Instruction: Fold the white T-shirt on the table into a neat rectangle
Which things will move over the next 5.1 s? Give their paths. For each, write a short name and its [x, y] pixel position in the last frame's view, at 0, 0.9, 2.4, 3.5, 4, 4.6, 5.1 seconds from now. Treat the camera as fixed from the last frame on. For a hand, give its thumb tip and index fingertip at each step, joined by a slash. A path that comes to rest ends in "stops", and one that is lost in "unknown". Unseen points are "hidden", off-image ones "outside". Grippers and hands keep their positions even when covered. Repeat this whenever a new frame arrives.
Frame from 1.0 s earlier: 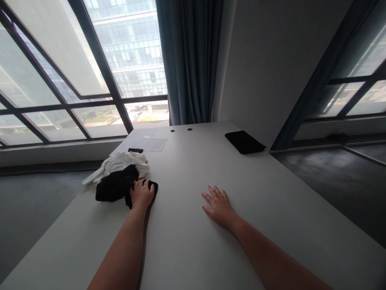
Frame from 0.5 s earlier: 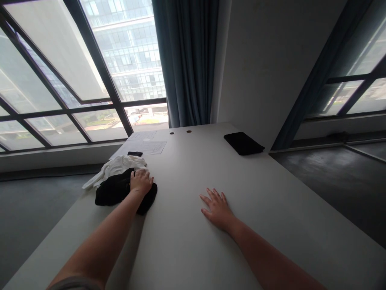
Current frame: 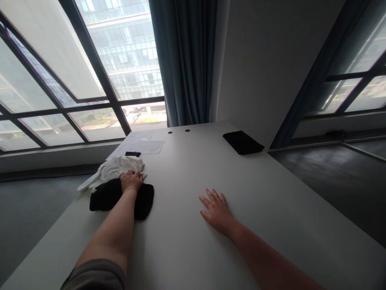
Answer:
white T-shirt: [119, 167] [117, 167] [149, 176] [153, 179] [154, 177] [157, 176] [167, 176]
black clothes with yellow print: [121, 197] [120, 203] [120, 203] [98, 222] [114, 230] stops
left hand: [142, 174]/[139, 174] [141, 172]/[141, 173] [192, 198]/[192, 198] [136, 194]/[130, 188] unknown

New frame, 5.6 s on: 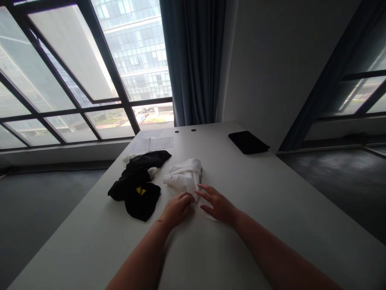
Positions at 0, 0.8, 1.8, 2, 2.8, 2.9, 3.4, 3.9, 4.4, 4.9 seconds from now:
white T-shirt: [184, 177] [184, 175] [184, 175] [184, 175] [184, 175] [184, 175] [188, 181] [196, 181] [198, 181] [197, 185]
black clothes with yellow print: [136, 188] [135, 182] [143, 158] [142, 159] [129, 165] stops
left hand: [190, 204]/[195, 204] [131, 199]/[130, 193] [151, 168]/[146, 156] [156, 173]/[149, 161] [148, 179]/[143, 171] [152, 180]/[147, 172] [182, 189]/[180, 188] [145, 184]/[148, 184] [177, 196]/[177, 188] [182, 199]/[184, 200]
right hand: [201, 206]/[194, 192] [202, 217]/[190, 198] [202, 217]/[190, 198] [202, 217]/[190, 198] [203, 215]/[190, 198] [203, 213]/[190, 198] [206, 205]/[198, 198] [256, 179]/[255, 179] [224, 184]/[221, 178] [215, 196]/[212, 194]

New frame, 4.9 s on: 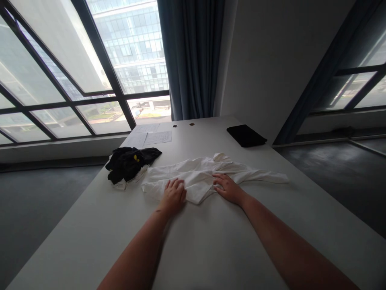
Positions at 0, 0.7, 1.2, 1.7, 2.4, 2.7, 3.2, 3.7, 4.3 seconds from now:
white T-shirt: [198, 177] [202, 186] [204, 188] [211, 205] [206, 205] [201, 206] [203, 205] [207, 207] [208, 203]
left hand: [185, 191]/[186, 192] [182, 189]/[181, 181] [182, 191]/[184, 189] [200, 219]/[204, 216] [191, 201]/[193, 192] [177, 187]/[176, 189] [162, 179]/[162, 178] [187, 195]/[190, 186] [168, 185]/[166, 178]
right hand: [216, 187]/[213, 185] [227, 179]/[228, 184] [232, 187]/[231, 187] [231, 184]/[229, 176] [201, 165]/[208, 159] [206, 161]/[203, 163] [220, 186]/[215, 183] [218, 185]/[214, 177] [235, 179]/[239, 170]

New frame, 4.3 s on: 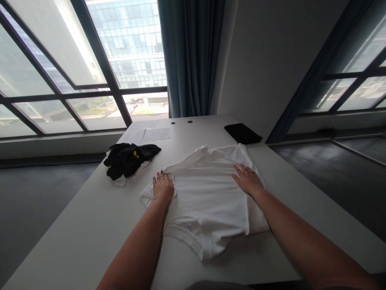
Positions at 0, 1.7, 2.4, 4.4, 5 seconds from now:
white T-shirt: [208, 197] [206, 202] [202, 195] [218, 195] [213, 197]
left hand: [170, 181]/[167, 175] [186, 177]/[186, 169] [181, 168]/[180, 166] [166, 178]/[163, 171] [162, 173]/[161, 174]

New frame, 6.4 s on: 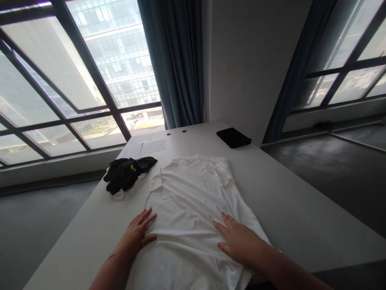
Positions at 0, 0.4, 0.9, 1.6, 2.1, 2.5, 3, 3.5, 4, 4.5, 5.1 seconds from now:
white T-shirt: [193, 213] [194, 214] [198, 213] [205, 210] [210, 207] stops
left hand: [154, 236]/[156, 216] [163, 213]/[163, 204] [179, 225]/[181, 209] [190, 178]/[184, 171] [189, 170]/[185, 164] [193, 174]/[188, 167] [189, 169]/[185, 164] stops
right hand: [218, 246]/[211, 221] [227, 223]/[216, 210] [234, 186]/[229, 187] [220, 164]/[217, 162] [218, 160]/[216, 156] [218, 159]/[216, 155] [220, 158]/[218, 155] [220, 158]/[219, 154] [229, 156]/[226, 154] [223, 169]/[222, 170] [218, 178]/[217, 175]

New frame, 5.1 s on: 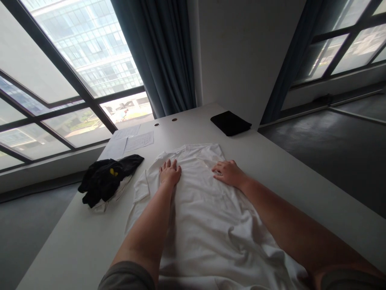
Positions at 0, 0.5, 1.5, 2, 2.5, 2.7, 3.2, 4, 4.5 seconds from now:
white T-shirt: [205, 209] [208, 208] [211, 210] [206, 213] [208, 216] [199, 214] [209, 213] [209, 216] [206, 220]
left hand: [179, 166]/[175, 160] [178, 167]/[175, 161] [176, 167]/[172, 161] [165, 180]/[161, 172] [156, 201]/[149, 192] [163, 198]/[162, 189] [155, 193]/[155, 188] [160, 196]/[161, 190] [150, 190]/[147, 181]
right hand: [214, 175]/[213, 172] [250, 153]/[248, 153] [233, 168]/[239, 160] [240, 164]/[246, 157] [232, 152]/[233, 149] [204, 166]/[208, 161] [220, 163]/[224, 156] [224, 164]/[225, 158] [226, 165]/[225, 158]

